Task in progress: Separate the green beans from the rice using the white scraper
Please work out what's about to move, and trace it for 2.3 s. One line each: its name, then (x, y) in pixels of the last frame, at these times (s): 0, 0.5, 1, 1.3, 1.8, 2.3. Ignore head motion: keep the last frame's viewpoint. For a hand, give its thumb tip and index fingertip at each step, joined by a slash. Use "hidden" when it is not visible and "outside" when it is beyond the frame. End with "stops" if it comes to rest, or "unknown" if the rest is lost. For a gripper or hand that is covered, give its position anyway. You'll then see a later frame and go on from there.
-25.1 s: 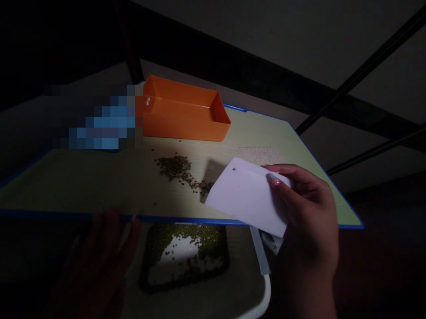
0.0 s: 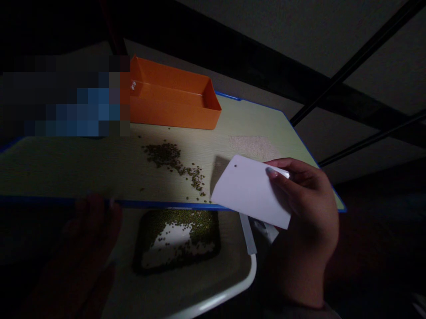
white plastic scraper: (253, 191) (247, 187) (242, 187) (249, 189) (243, 189) (224, 185)
right hand: (266, 171)/(267, 167) (262, 169)/(263, 164) (258, 170)/(260, 164) (266, 171)/(267, 165) (259, 171)/(260, 165) (241, 168)/(241, 163)

